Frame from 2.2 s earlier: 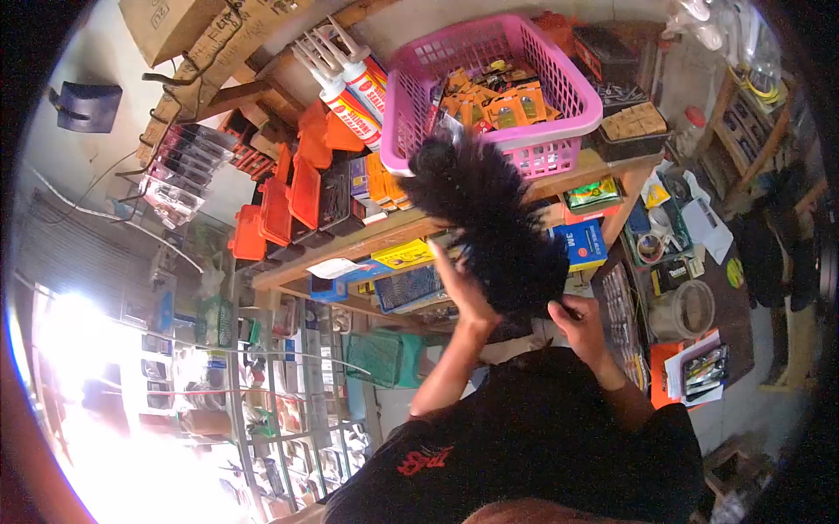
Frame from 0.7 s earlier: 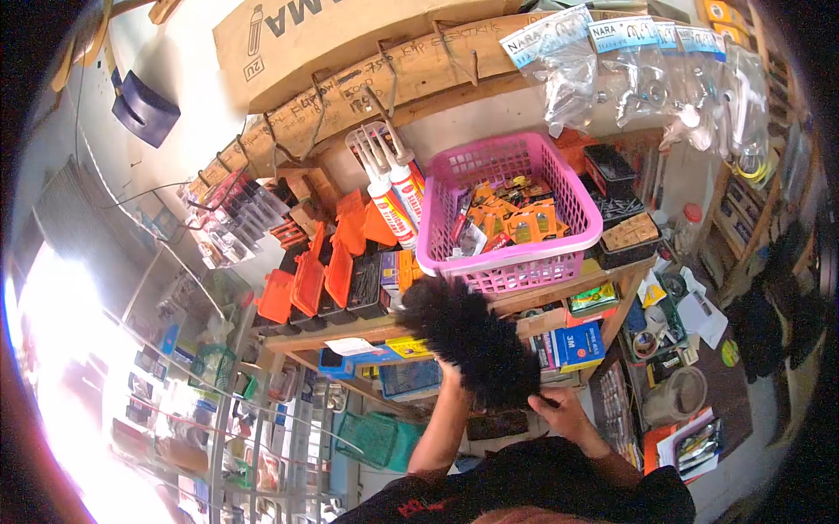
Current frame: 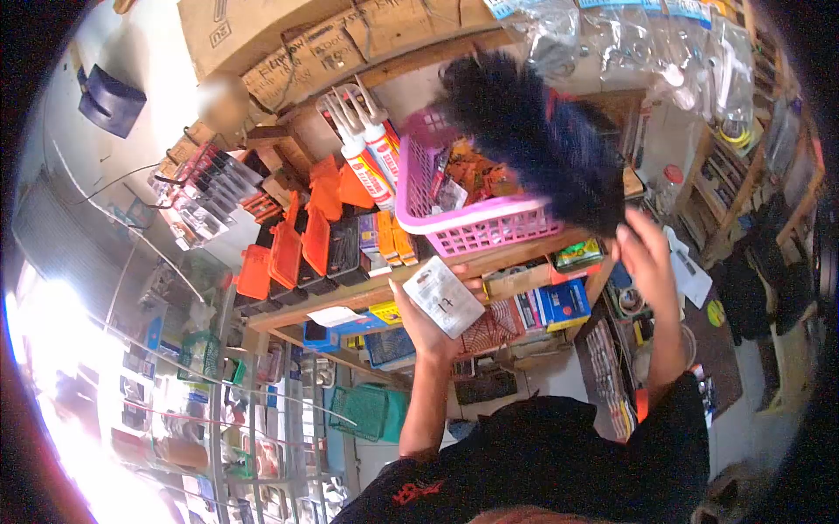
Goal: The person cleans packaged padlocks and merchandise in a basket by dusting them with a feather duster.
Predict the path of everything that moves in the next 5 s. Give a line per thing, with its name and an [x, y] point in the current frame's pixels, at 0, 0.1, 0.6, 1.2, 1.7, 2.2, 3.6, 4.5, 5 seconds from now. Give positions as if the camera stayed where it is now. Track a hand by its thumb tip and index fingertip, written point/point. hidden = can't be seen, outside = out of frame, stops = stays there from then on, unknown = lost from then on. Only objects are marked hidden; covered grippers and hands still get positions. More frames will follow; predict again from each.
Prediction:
black feather duster with pink handle: [557, 155] [556, 129] [543, 151] [531, 148] stops
padlock in red and white card pack: [443, 296] [445, 298] [505, 351] [446, 362] [396, 361] [265, 307] [153, 245] [184, 228] [191, 225]
left hand: [390, 283]/[444, 259] [393, 283]/[446, 260] [469, 319]/[520, 312] [410, 348]/[448, 335] [378, 353]/[390, 336] [269, 331]/[248, 288] [137, 250]/[147, 214] [191, 248]/[177, 212] [205, 253]/[180, 217]
right hand: [619, 233]/[612, 224] [626, 202]/[620, 178] [567, 155]/[560, 137] [454, 379]/[447, 350] [399, 383]/[393, 350] [270, 328]/[266, 277] [142, 241]/[148, 210] [192, 250]/[182, 207] [217, 264]/[202, 220]

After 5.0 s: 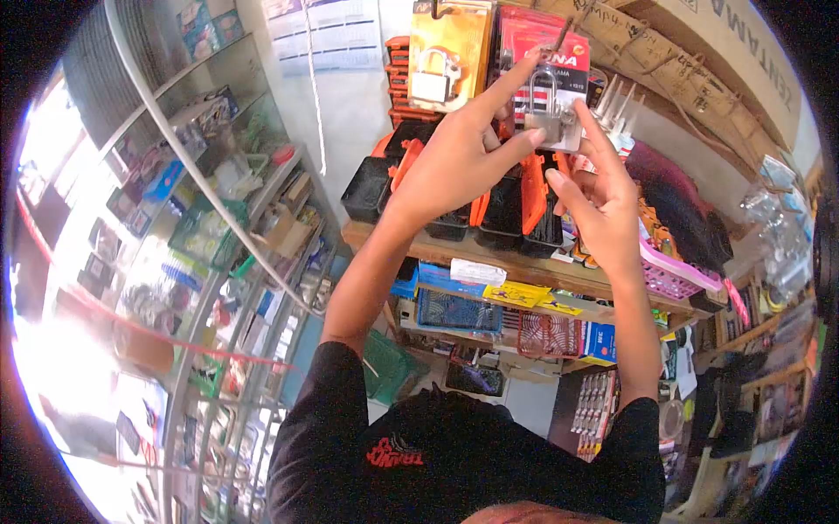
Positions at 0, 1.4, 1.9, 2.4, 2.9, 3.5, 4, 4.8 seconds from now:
black feather duster with pink handle: [692, 229] [692, 229] [692, 229] [692, 229] [692, 229] [698, 225] [556, 358] [536, 352]
padlock in red and white card pack: hidden [645, 245] [662, 245] [693, 287] [601, 363] [548, 356] hidden hidden
left hand: [533, 143]/[525, 64] [549, 363]/[548, 352] [552, 372]/[547, 359] [604, 356]/[604, 339] [581, 354]/[611, 345] [514, 353]/[559, 337] [512, 334]/[544, 313] [522, 342]/[540, 330]
right hand: [555, 177]/[575, 109] [658, 249]/[655, 246] [669, 261]/[665, 251] [698, 304]/[694, 288] [719, 304]/[723, 285] [725, 276]/[725, 267] [620, 389]/[614, 384] [595, 391]/[590, 383]

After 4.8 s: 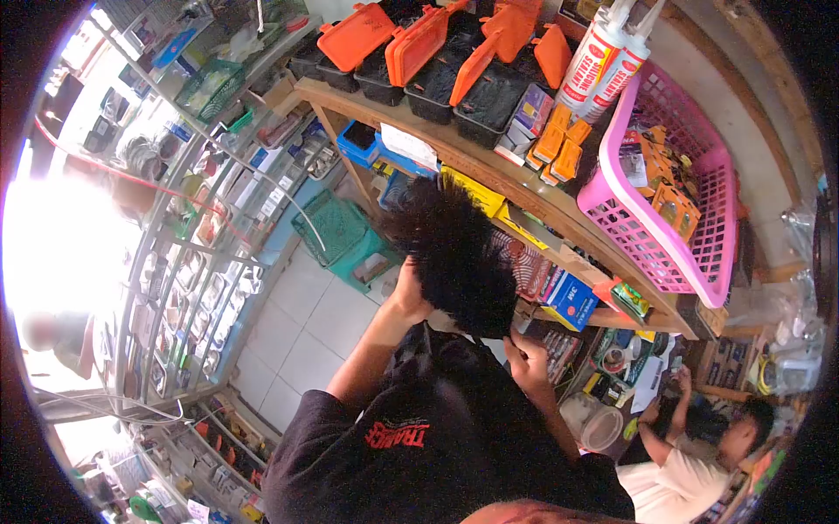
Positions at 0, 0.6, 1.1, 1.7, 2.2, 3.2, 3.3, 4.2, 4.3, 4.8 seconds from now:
black feather duster with pink handle: [461, 265] [465, 281] [460, 269] [458, 273] [440, 279] [497, 290] [494, 299] [565, 317] [550, 316] [554, 315]
padlock in red and white card pack: hidden [427, 222] hidden hidden hidden [483, 245] [494, 250] [586, 296] [586, 292] [584, 272]
left hand: [415, 233]/[452, 231] [402, 211]/[455, 202] [396, 216]/[443, 202] [406, 223]/[443, 204] [409, 221]/[463, 210] [468, 220]/[502, 208] [488, 222]/[525, 214] [597, 241]/[633, 268] [589, 238]/[623, 261] [586, 239]/[614, 253]
right hand: [507, 343]/[507, 330] [505, 349]/[504, 346] [504, 343]/[501, 338] [505, 345]/[507, 336] [492, 349]/[489, 345] [530, 363]/[531, 355] [534, 370]/[535, 360] [559, 398]/[556, 391] stops

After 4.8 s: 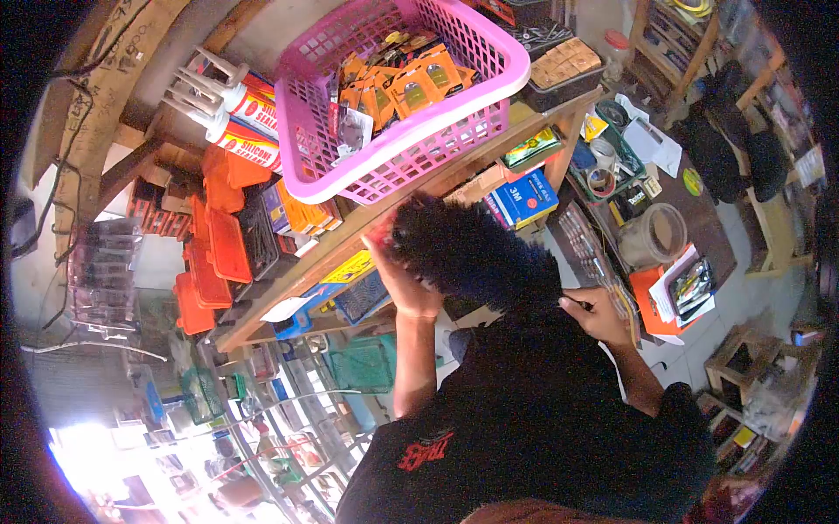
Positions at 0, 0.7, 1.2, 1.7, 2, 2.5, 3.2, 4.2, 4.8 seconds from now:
black feather duster with pink handle: [482, 257] [499, 257] [486, 278] [476, 283] [457, 290] [446, 301] [447, 275] [436, 294] [433, 296]
padlock in red and white card pack: [404, 246] [410, 247] [373, 242] [362, 245] [369, 252] [377, 253] hidden hidden [354, 276]
left hand: [367, 236]/[404, 200] [375, 228]/[414, 201] [326, 249]/[374, 214] [317, 257]/[359, 217] [330, 273]/[374, 229] [352, 256]/[383, 212] [349, 273]/[367, 232] [362, 270]/[391, 237] [362, 286]/[369, 262]
right hand: [561, 300]/[559, 291] [583, 291]/[582, 283] [564, 317]/[563, 310] [558, 319]/[561, 317] [541, 318]/[543, 313] [535, 315]/[536, 315] [536, 314]/[539, 313] [526, 320]/[541, 328] [527, 302]/[535, 307]

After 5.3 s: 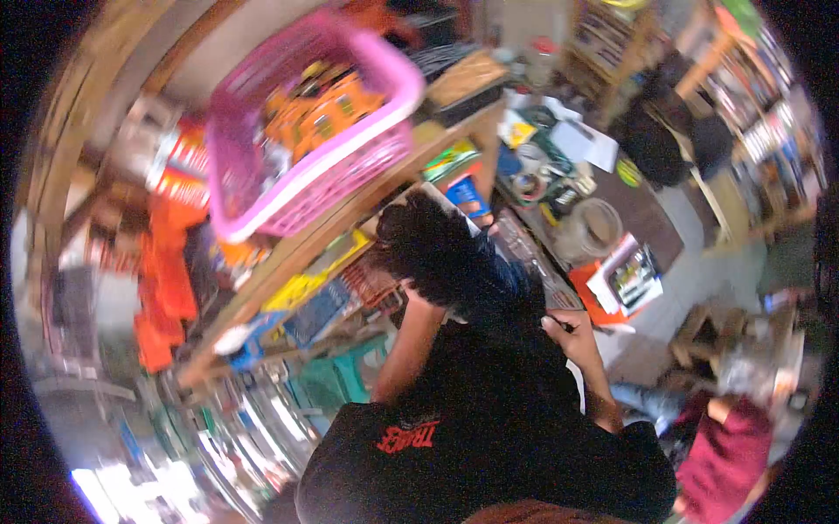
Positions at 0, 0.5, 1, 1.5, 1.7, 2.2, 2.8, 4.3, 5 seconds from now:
black feather duster with pink handle: [467, 269] [581, 263] [572, 271] [569, 294] [569, 276] [570, 256] [566, 243] [547, 258] [594, 195]
padlock in red and white card pack: [446, 210] [643, 218] [616, 223] [594, 229] hidden hidden hidden [561, 184] [488, 198]
left hand: [381, 225]/[441, 184] [611, 186]/[651, 197] [591, 201]/[625, 207] [562, 218]/[602, 217] [558, 211]/[590, 209] [546, 182]/[584, 180] [534, 159]/[568, 169] [529, 177]/[564, 173] [448, 181]/[492, 173]
right hand: [544, 320]/[545, 322] [607, 348]/[599, 354] [605, 345]/[598, 355] [616, 351]/[622, 371] [609, 345]/[610, 363] [601, 337]/[596, 351] [580, 319]/[571, 337] [590, 318]/[589, 339] [593, 286]/[599, 300]

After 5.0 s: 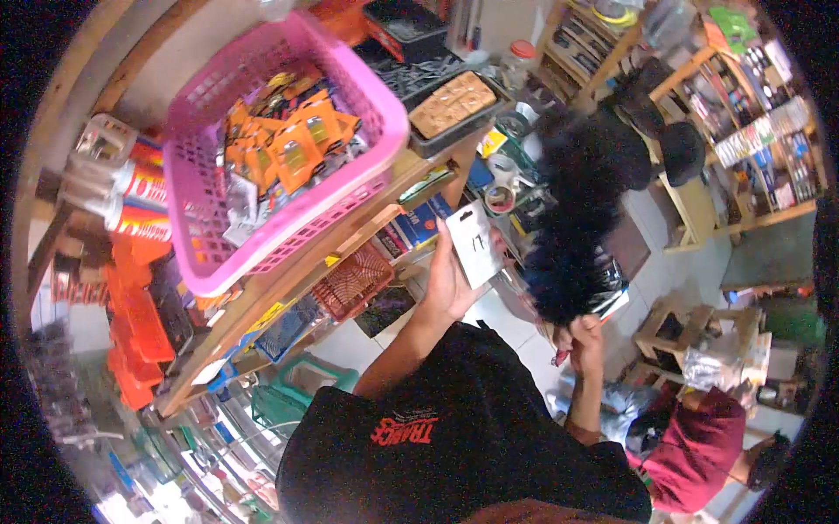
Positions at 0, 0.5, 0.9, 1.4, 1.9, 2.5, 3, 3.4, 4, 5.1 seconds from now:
black feather duster with pink handle: [574, 229] [353, 114] [271, 106] [268, 111] [268, 111] [268, 111] [268, 111] [293, 95] [302, 80] [300, 76]
padlock in red and white card pack: [473, 244] [394, 299] [302, 365] [117, 493] hidden hidden hidden hidden hidden hidden
left hand: [431, 223]/[479, 218] [379, 298]/[379, 271] [289, 387]/[284, 327] [129, 491]/[106, 488] unknown
right hand: [569, 319]/[574, 331] [473, 235]/[451, 141] [274, 166]/[276, 113] [145, 512]/[123, 481] unknown

